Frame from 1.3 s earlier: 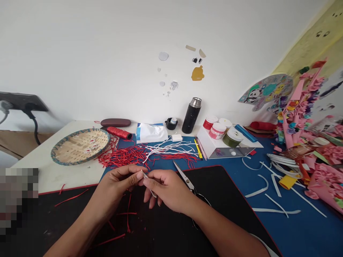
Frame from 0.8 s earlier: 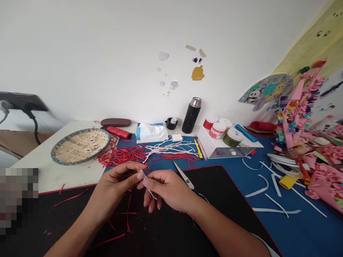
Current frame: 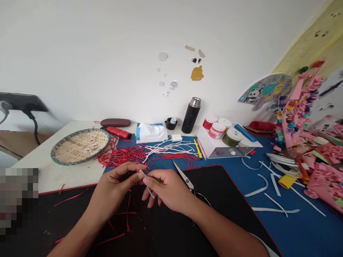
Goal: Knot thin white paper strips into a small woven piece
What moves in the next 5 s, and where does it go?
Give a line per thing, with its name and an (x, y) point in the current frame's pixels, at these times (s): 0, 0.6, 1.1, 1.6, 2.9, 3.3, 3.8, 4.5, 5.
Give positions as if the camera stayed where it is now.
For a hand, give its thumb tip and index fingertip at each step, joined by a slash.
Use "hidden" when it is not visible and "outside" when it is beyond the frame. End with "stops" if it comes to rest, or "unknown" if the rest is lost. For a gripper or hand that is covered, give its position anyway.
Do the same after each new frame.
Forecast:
thin white paper strips: (148, 183) (147, 183) (146, 181) (150, 182) (148, 173) stops
right hand: (141, 177)/(141, 188) (140, 178)/(144, 192) (144, 173)/(143, 182) (141, 175)/(143, 185) (149, 173)/(147, 176) (150, 172)/(147, 175) stops

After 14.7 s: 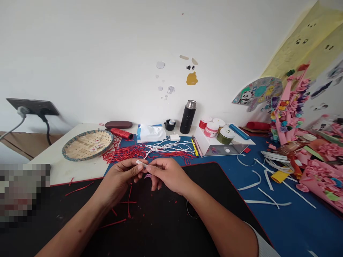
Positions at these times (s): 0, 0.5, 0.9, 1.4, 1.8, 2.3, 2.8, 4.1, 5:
thin white paper strips: (142, 163) (142, 165) (141, 164) (138, 164) (140, 166) (141, 170) (141, 171) (145, 171) (147, 172)
left hand: (145, 166)/(145, 164) (141, 162)/(141, 164) (143, 164)/(145, 163) (137, 160)/(140, 161) (139, 162)/(140, 165) (142, 167)/(142, 169) (143, 169)/(142, 170) (148, 169)/(146, 175) (151, 172)/(146, 179)
right hand: (145, 167)/(145, 174) (145, 167)/(142, 174) (145, 168)/(142, 176) (146, 165)/(144, 168) (145, 171)/(139, 167) (144, 173)/(135, 170) (144, 173)/(135, 173) (146, 167)/(146, 169) (147, 166)/(149, 170)

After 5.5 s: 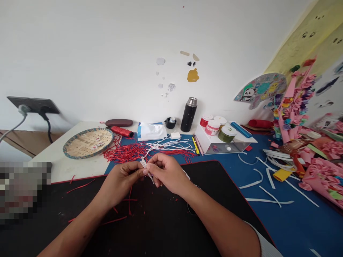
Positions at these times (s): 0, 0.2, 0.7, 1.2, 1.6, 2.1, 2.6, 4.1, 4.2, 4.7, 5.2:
thin white paper strips: (146, 169) (147, 169) (147, 170) (148, 171) (149, 173) (149, 163) (147, 161) (140, 161) (142, 161) (143, 161) (145, 162)
left hand: (152, 171)/(146, 179) (152, 170)/(145, 180) (153, 171)/(150, 180) (152, 173)/(147, 181) (155, 175)/(152, 181) (151, 168)/(151, 167) (149, 162)/(147, 162) (146, 163)/(147, 155) (147, 163)/(148, 156) (149, 164)/(150, 158) (150, 165)/(151, 159)
right hand: (146, 166)/(149, 168) (146, 167)/(149, 168) (145, 167)/(149, 170) (146, 167)/(147, 166) (146, 166)/(146, 166) (149, 161)/(150, 163) (150, 158)/(151, 161) stops

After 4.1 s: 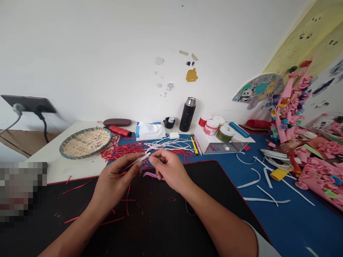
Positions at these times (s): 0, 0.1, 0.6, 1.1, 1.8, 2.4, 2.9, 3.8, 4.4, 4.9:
left hand: (145, 163)/(145, 155) (145, 163)/(146, 156) (147, 164)/(148, 158) (148, 165)/(150, 158) (148, 167)/(148, 159) (148, 165)/(148, 158) (144, 163)/(143, 159) (143, 162)/(142, 160) (145, 164)/(144, 162) (146, 165)/(147, 163)

